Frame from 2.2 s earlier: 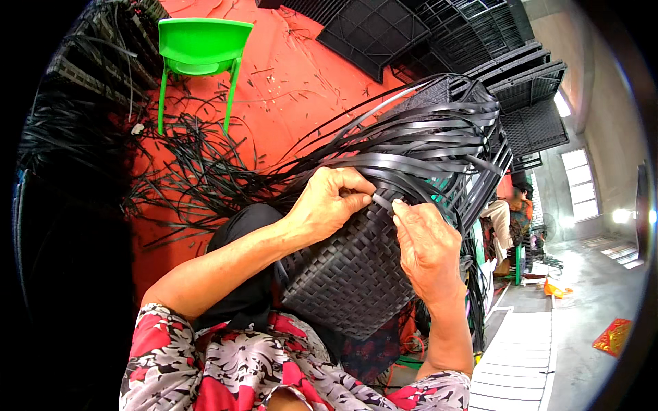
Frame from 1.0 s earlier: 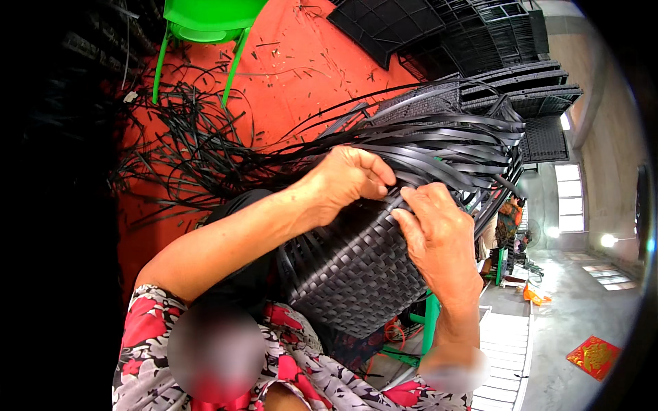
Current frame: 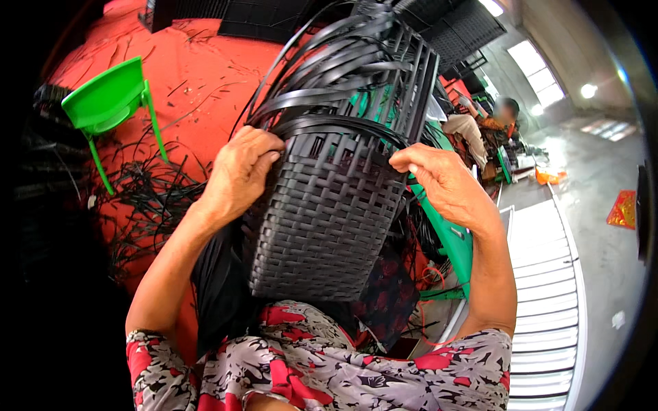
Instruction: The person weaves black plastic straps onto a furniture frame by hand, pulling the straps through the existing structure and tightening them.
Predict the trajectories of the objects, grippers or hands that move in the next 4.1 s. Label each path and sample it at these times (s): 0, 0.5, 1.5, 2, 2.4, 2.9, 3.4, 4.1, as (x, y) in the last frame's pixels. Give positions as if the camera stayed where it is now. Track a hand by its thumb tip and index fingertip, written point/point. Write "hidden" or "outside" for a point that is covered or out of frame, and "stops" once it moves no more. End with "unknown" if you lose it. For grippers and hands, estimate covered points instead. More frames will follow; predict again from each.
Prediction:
black woven furniture frame: (344, 149) (342, 152) (347, 158) (347, 158) (347, 158) (347, 158) (351, 161) (345, 164)
black plastic strap: (334, 164) (334, 172) (334, 174) (335, 172) (332, 175) (244, 166) (340, 180) hidden
left hand: (271, 153)/(279, 144) (269, 161)/(258, 166) (218, 164)/(207, 168) (178, 160)/(170, 168) (160, 157)/(155, 163) (110, 158)/(108, 164) (286, 250)/(285, 183) (354, 278)/(375, 199)
right hand: (412, 168)/(396, 160) (400, 207)/(403, 208) (442, 236)/(442, 232) (447, 209)/(440, 212) (429, 214)/(435, 213) (431, 209)/(432, 189) (372, 225)/(406, 193) (360, 229)/(387, 206)

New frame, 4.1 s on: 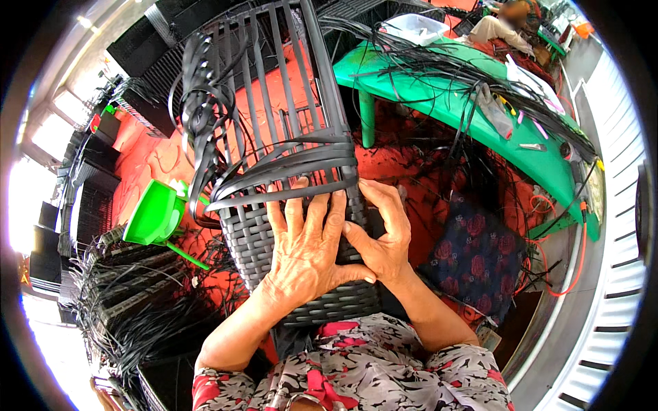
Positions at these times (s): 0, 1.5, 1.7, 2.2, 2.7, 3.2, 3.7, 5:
black woven furniture frame: (286, 175) (281, 172) (280, 172) (286, 180) (263, 179) (251, 186) (238, 193) (278, 173)
left hand: (370, 277)/(338, 188) (273, 263)/(235, 224) (271, 268)/(230, 227) (288, 267)/(237, 221) (287, 265)/(240, 231) (249, 217)/(239, 209) (247, 217)/(261, 221) (278, 266)/(233, 241)
right hand: (343, 226)/(362, 184) (335, 224)/(360, 175) (336, 228)/(358, 182) (329, 250)/(362, 181) (288, 253)/(276, 214) (269, 217)/(253, 203) (272, 216)/(254, 206) (324, 244)/(316, 227)

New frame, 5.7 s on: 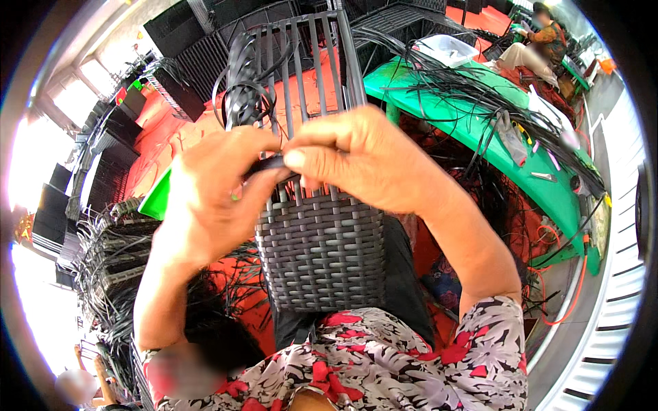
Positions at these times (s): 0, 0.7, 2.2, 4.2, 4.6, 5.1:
black woven furniture frame: (306, 175) (306, 175) (306, 175) (350, 159) (347, 161) (344, 159)
black plastic strap: (271, 162) (492, 233) (446, 192) (421, 243) (430, 254) (438, 244)
left hand: (275, 171)/(268, 154) (312, 302)/(303, 302) (344, 297)/(336, 294) (345, 203)/(309, 193) (327, 191)/(315, 199) (332, 191)/(322, 192)
right hand: (288, 164)/(297, 176) (527, 211)/(479, 151) (398, 289)/(391, 280) (312, 253)/(320, 227) (311, 247)/(321, 221) (332, 239)/(342, 203)

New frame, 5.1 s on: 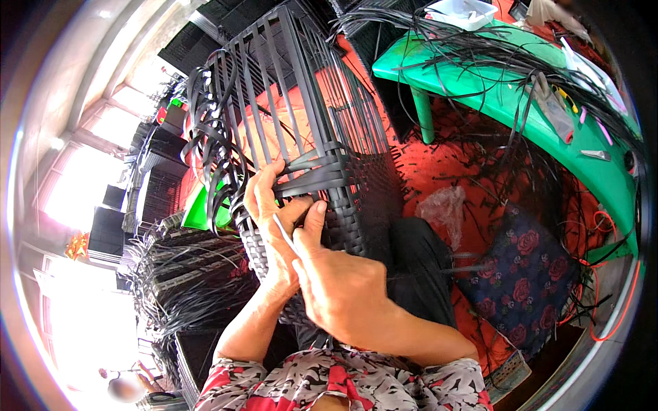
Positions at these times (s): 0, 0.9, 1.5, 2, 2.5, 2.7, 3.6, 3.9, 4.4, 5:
black woven furniture frame: (317, 175) (309, 176) (304, 174) (308, 175) (304, 181) (306, 181) (295, 186) (284, 192) (291, 185) (267, 201)
black plastic strap: (437, 270) (345, 285) (344, 284) (346, 284) (332, 297) (335, 291) (307, 283) (351, 318) (368, 264) (316, 265)
left hand: (319, 207)/(309, 208) (321, 209)/(311, 208) (321, 209)/(315, 208) (320, 209)/(314, 207) (291, 222)/(288, 210) (292, 225)/(289, 218) (299, 226)/(292, 221) (355, 277)/(343, 262) (324, 219)/(322, 211) (275, 236)/(270, 225)
right hand: (305, 264)/(309, 228) (366, 205)/(359, 199) (362, 200)/(357, 192) (366, 203)/(361, 191) (412, 201)/(400, 191) (404, 208)/(408, 194) (391, 195)/(381, 191) (385, 215)/(381, 211) (358, 201)/(358, 201) (298, 236)/(290, 221)

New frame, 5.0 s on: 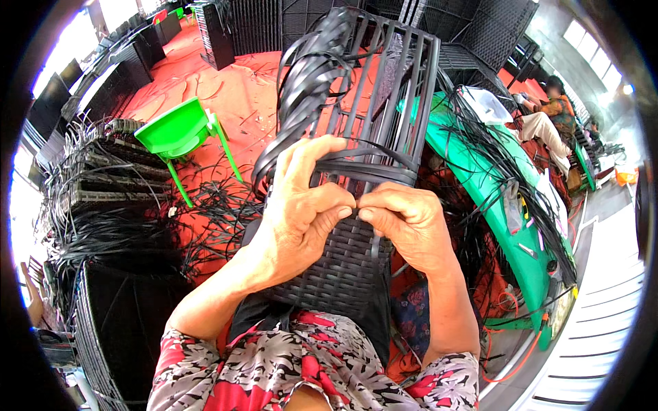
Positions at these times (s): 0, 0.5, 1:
black woven furniture frame: (352, 170) (342, 170) (332, 172)
black plastic strap: (376, 245) (437, 200) (359, 153)
left hand: (339, 204)/(340, 192) (329, 195)/(336, 184) (326, 178)/(320, 177)
right hand: (367, 214)/(363, 198) (358, 193)/(364, 193) (346, 189)/(342, 173)

